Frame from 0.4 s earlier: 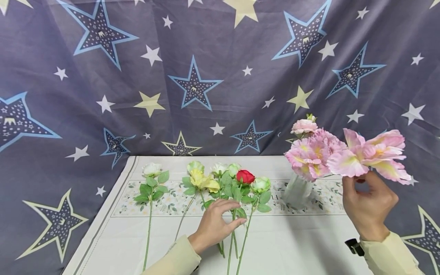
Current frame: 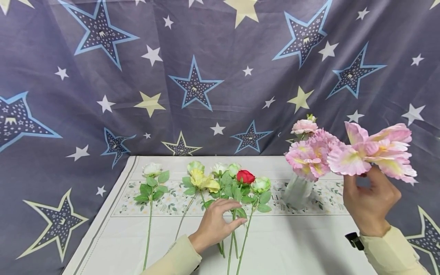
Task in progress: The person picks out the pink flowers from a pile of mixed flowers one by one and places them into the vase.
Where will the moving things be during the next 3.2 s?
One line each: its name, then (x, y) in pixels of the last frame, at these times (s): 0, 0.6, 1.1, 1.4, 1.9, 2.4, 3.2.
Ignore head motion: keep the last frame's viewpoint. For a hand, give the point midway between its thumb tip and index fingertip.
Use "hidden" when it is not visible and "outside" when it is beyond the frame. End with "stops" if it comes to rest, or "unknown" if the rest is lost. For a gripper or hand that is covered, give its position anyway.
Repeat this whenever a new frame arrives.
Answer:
pink iris flower: (361, 156) (347, 156) (338, 156) (329, 157) (324, 158) stops

